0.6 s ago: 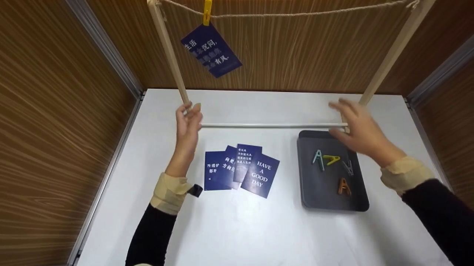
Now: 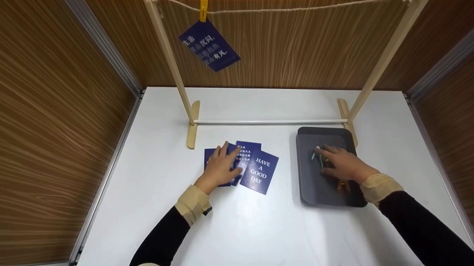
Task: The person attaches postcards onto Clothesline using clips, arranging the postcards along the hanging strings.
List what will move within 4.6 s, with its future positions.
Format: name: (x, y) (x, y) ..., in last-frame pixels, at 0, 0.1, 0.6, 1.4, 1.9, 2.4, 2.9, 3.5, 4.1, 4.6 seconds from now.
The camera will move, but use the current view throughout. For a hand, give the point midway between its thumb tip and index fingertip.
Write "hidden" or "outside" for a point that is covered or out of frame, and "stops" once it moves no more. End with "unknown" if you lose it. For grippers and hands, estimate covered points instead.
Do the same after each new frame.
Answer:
navy HAVE A GOOD DAY postcard: (259, 172) (259, 172) (259, 172) (247, 167) (238, 162) (237, 161) (239, 153) (243, 144) (247, 89) (245, 56)
navy postcard with four lines of small Chinese text: (246, 160) (246, 160) (244, 166) (234, 163) (245, 162) stops
teal clip: (316, 154) (316, 154) (319, 166) (319, 158) (314, 157) (311, 163) (310, 154) (301, 145) (285, 67) (258, 13)
left hand: (245, 155) (246, 159) (247, 168) (247, 167) (241, 157) (239, 158) (238, 148) (242, 138) (243, 90) (245, 65)
right hand: (321, 158) (321, 159) (321, 165) (315, 161) (315, 156) (312, 162) (314, 152) (306, 144) (289, 58) (267, 6)

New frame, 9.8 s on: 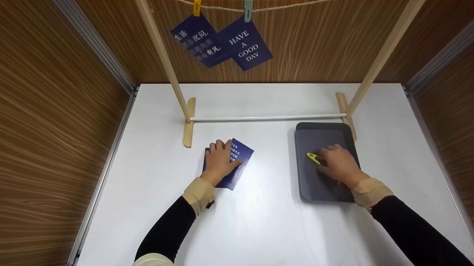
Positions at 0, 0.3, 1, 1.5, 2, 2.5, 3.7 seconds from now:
navy postcard with four lines of small Chinese text: (236, 160) (237, 163) (240, 165) (258, 151) (274, 114) (283, 61) (283, 46)
lemon yellow clip: (314, 158) (316, 153) (327, 146) (329, 130) (325, 91) (324, 19) (294, 1)
left hand: (240, 149) (242, 154) (242, 148) (257, 135) (266, 104) (266, 59) (269, 48)
right hand: (321, 158) (322, 153) (327, 146) (327, 124) (323, 90) (320, 15) outside

